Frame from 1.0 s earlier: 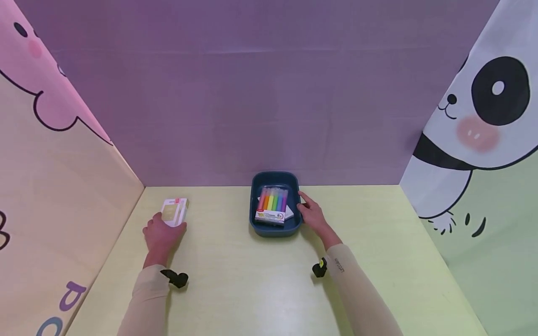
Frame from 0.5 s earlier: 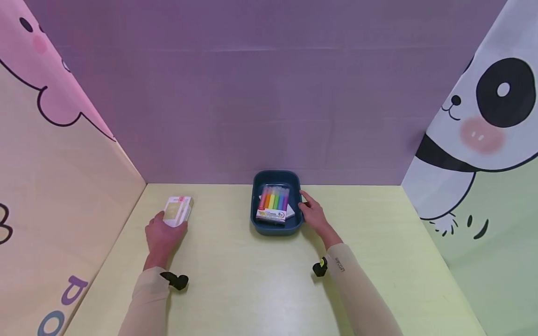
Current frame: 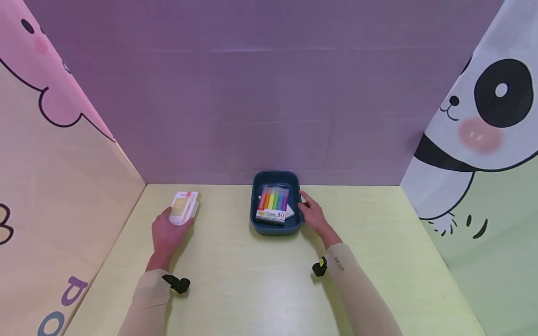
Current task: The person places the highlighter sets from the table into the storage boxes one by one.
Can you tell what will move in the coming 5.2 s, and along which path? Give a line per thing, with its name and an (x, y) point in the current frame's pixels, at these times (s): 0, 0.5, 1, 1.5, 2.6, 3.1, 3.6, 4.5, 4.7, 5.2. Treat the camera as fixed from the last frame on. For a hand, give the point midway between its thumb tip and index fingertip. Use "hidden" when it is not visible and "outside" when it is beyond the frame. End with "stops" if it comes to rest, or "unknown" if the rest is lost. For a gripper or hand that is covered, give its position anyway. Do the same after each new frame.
white boxed highlighter set: (184, 207) (193, 199) (203, 194) (212, 187) (243, 178) (256, 177) (263, 179) (271, 184) (273, 187) (275, 191)
left hand: (177, 212) (186, 204) (196, 198) (203, 193) (231, 184) (243, 183) (251, 184) (259, 190) (259, 191) (262, 195)

